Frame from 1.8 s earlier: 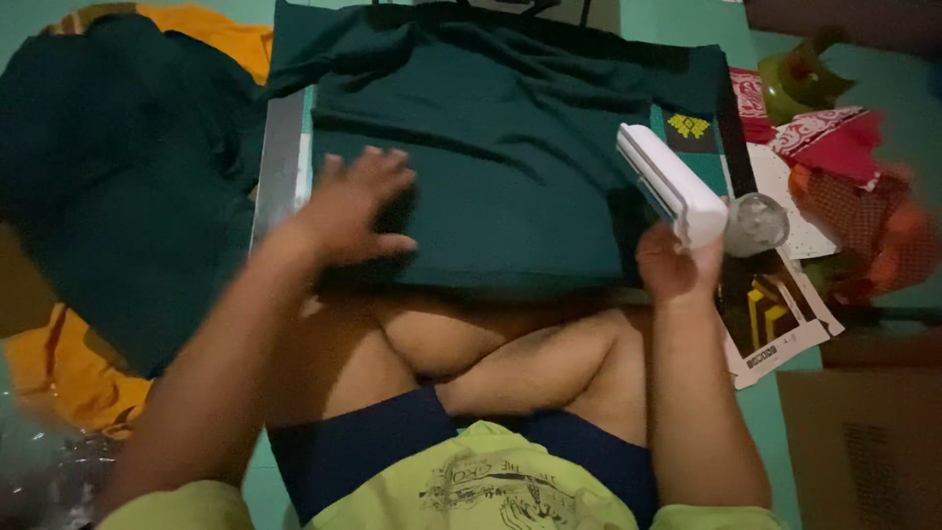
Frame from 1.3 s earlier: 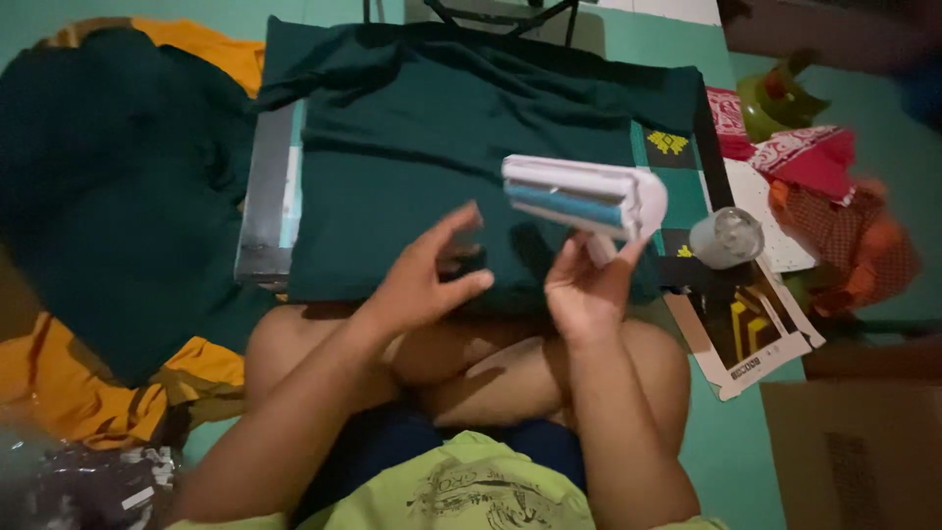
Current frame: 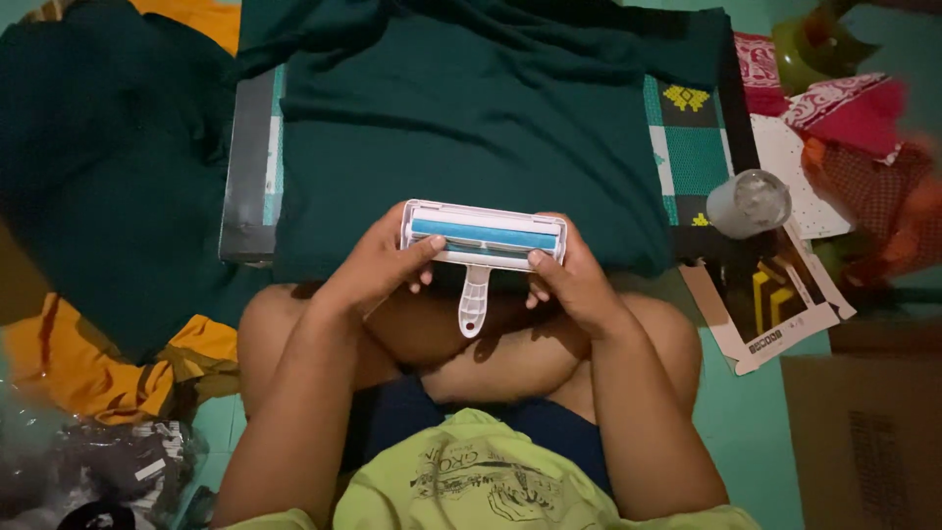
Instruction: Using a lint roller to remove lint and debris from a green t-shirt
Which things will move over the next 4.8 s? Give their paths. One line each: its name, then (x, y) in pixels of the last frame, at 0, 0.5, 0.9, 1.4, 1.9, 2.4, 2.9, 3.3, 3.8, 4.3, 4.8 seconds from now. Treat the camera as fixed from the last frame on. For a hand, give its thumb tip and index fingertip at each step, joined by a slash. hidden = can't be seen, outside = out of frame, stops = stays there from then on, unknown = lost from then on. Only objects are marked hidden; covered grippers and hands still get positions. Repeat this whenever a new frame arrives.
white lint roller: (483, 238) (491, 240) (497, 237) (502, 254) (493, 227) (604, 128) (656, 171) (615, 128) (456, 153) (329, 149) (454, 146)
dark green t-shirt: (468, 132) (468, 132) (468, 132) (468, 132) (468, 132) (466, 137) (458, 154) (463, 147) (470, 151) (476, 153) (479, 154)
left hand: (444, 241)/(439, 212) (454, 250)/(445, 214) (463, 226)/(451, 197) (455, 238)/(452, 232) (453, 234)/(437, 220) (392, 251)/(396, 247) (418, 342)/(405, 334) (427, 232)/(402, 180) (322, 161)/(305, 129) (285, 152)/(271, 160) (275, 151)/(265, 160)
right hand: (529, 255)/(531, 219) (534, 251)/(537, 216) (562, 225)/(553, 192) (559, 232)/(545, 229) (570, 227)/(545, 215) (561, 186)/(558, 198) (597, 213)/(596, 227) (574, 181)/(575, 191) (513, 179)/(507, 166) (382, 107)/(388, 115) (509, 105)/(504, 104)

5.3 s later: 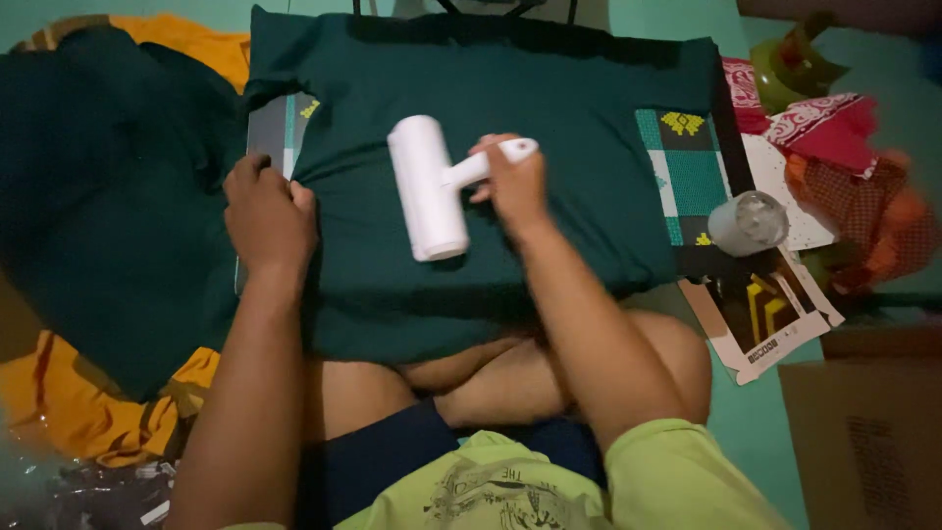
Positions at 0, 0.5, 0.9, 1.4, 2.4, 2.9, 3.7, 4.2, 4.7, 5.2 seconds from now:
white lint roller: (430, 187) (485, 139) (509, 205) (535, 172) (356, 181) (517, 176) (344, 182) (547, 172) (497, 171) (517, 225)
dark green t-shirt: (478, 180) (494, 175) (496, 169) (486, 175) (491, 180) (491, 180) (491, 180) (491, 180) (495, 181) (502, 185)
left hand: (295, 184)/(283, 191) (334, 195)/(315, 202) (329, 249)/(321, 242) (320, 265)/(306, 267) (338, 241)/(315, 147) (337, 245)/(317, 143) (337, 241)/(311, 140) (333, 240)/(307, 136) (414, 208)/(386, 149) (412, 246)/(377, 189)
right hand: (488, 145)/(484, 145) (568, 111)/(542, 121) (589, 163)/(566, 176) (619, 143)/(592, 155) (421, 129)/(410, 146) (588, 129)/(585, 137) (387, 129)/(390, 142) (616, 135)/(622, 142) (578, 135)/(552, 150) (596, 175)/(573, 191)

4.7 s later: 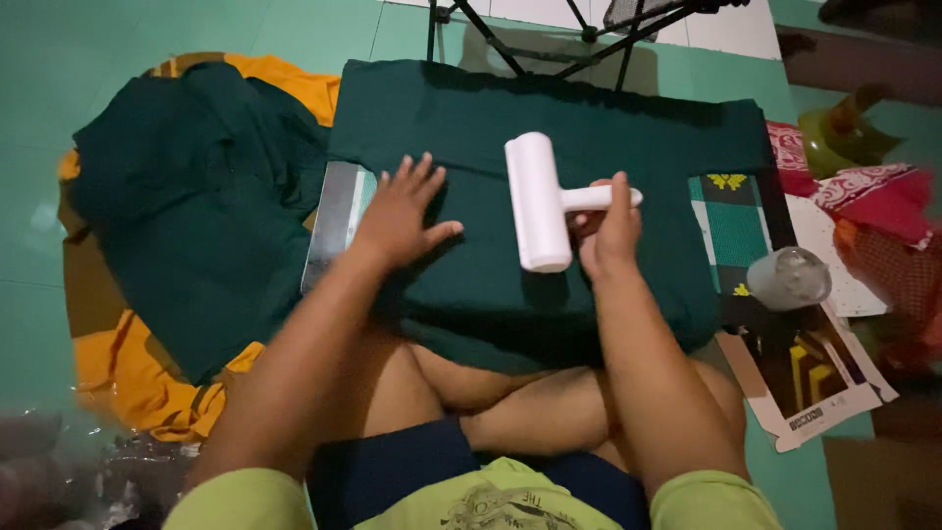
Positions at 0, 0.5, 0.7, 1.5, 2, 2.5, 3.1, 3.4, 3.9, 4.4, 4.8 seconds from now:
white lint roller: (540, 202) (555, 253) (552, 253) (544, 261) (550, 263) (553, 270) (551, 271) (517, 254) (469, 222) (550, 221) (527, 226)
left hand: (462, 226)/(442, 173) (455, 260)/(430, 207) (451, 260)/(427, 211) (407, 242)/(388, 246) (391, 195)/(373, 169) (365, 187)/(361, 188) (402, 250)/(393, 203) (396, 279)/(383, 196) (391, 281)/(378, 194) (398, 286)/(380, 198) (453, 230)/(423, 185)
right hand: (619, 175)/(593, 187) (633, 212)/(610, 225) (630, 214)/(606, 226) (611, 206)/(588, 223) (614, 216)/(595, 229) (618, 225)/(599, 239) (616, 225)/(596, 239) (576, 205)/(573, 213) (519, 183)/(519, 191) (625, 194)/(612, 204) (595, 204)/(586, 209)

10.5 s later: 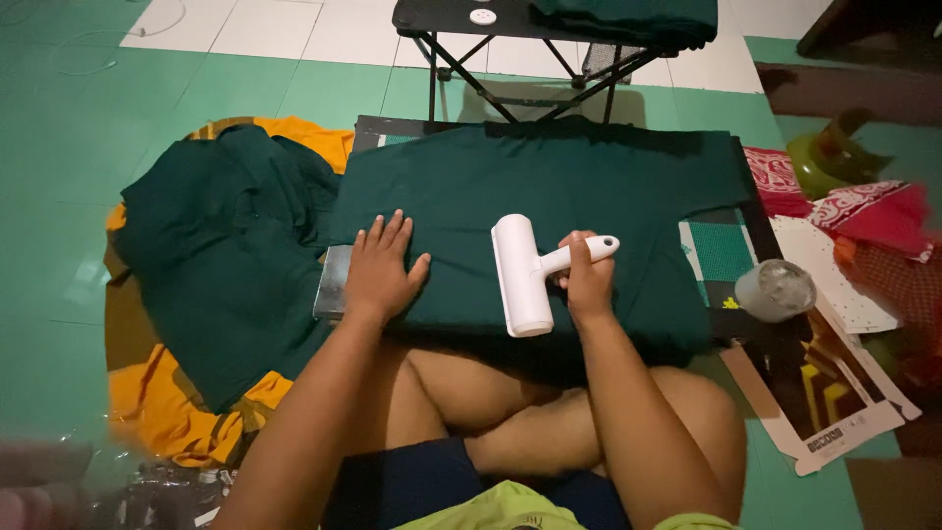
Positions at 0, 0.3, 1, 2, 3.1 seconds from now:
white lint roller: (523, 274) (522, 274) (523, 275) (430, 235) (498, 276)
left hand: (427, 257)/(408, 224) (427, 258)/(408, 223) (428, 258)/(407, 225) (391, 256)/(388, 222) (409, 288)/(372, 247)
right hand: (573, 233)/(560, 245) (572, 234)/(561, 247) (573, 234)/(561, 246) (468, 195)/(467, 207) (555, 237)/(542, 251)

